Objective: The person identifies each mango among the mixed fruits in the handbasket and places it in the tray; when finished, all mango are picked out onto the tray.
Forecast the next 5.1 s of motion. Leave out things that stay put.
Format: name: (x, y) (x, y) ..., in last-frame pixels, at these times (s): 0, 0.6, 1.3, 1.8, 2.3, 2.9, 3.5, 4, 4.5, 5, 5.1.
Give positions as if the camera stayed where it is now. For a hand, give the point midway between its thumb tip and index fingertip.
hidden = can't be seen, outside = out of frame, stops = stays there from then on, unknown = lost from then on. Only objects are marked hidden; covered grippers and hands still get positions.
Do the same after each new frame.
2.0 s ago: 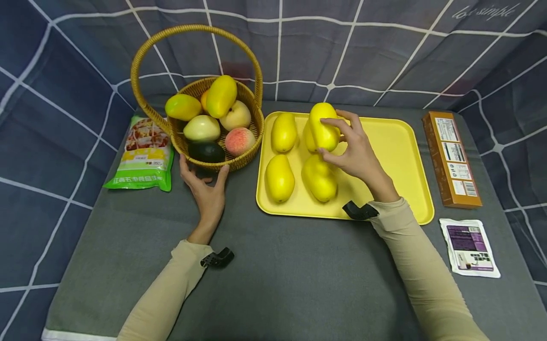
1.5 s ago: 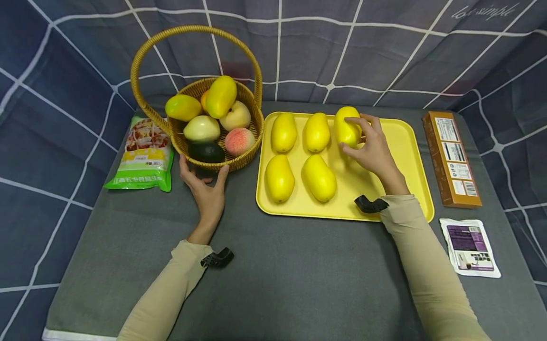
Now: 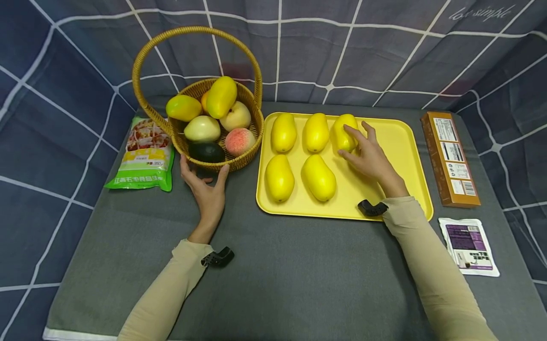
yellow mango: (221, 97) (221, 97) (221, 97) (221, 97) (221, 97) (220, 95) (220, 97) (220, 103) (234, 114) (244, 125) (247, 126)
right hand: (343, 138) (318, 131) (265, 137) (238, 130) (222, 118) (208, 102) (208, 103) (210, 111) (224, 125) (236, 137) (238, 138)

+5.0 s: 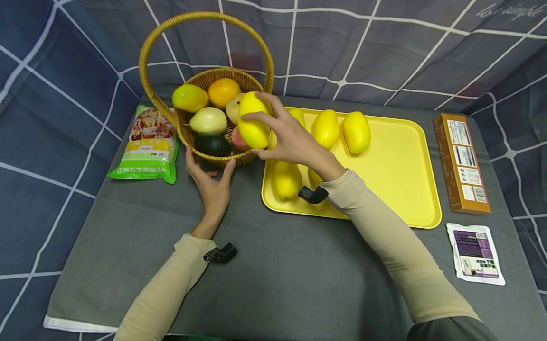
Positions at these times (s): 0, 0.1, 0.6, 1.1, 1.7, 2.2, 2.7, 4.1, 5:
yellow mango: (254, 120) (257, 121) (267, 129) (285, 142) (331, 149) (357, 161) (357, 172) (364, 174) (367, 173)
right hand: (245, 133) (247, 134) (257, 143) (277, 156) (324, 162) (351, 173) (352, 183) (353, 177) (297, 149)

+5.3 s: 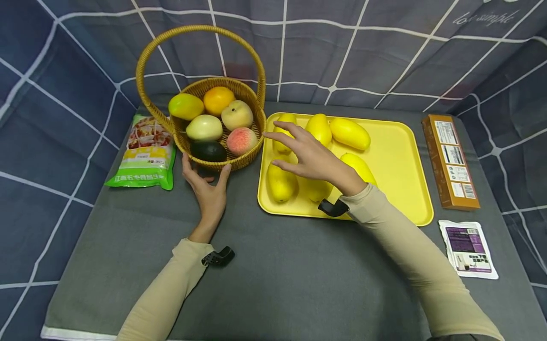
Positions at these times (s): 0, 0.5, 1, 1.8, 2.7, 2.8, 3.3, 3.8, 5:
yellow mango with greenish tip: (186, 106) (186, 106) (186, 106) (184, 104) (186, 106) (187, 106) (202, 109) (216, 121) (259, 139)
right hand: (266, 148) (242, 140) (209, 129) (172, 100) (172, 107) (173, 107) (193, 114) (210, 129) (259, 153)

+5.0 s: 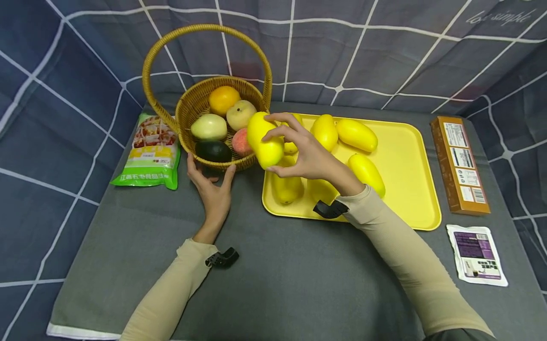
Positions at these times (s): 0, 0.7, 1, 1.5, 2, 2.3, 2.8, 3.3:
yellow mango with greenish tip: (265, 140) (302, 134) (328, 131) (363, 129) (392, 131) (390, 140) (385, 143) (384, 143)
right hand: (264, 155) (300, 146) (325, 144) (362, 141) (391, 138) (390, 146) (385, 150) (388, 151)

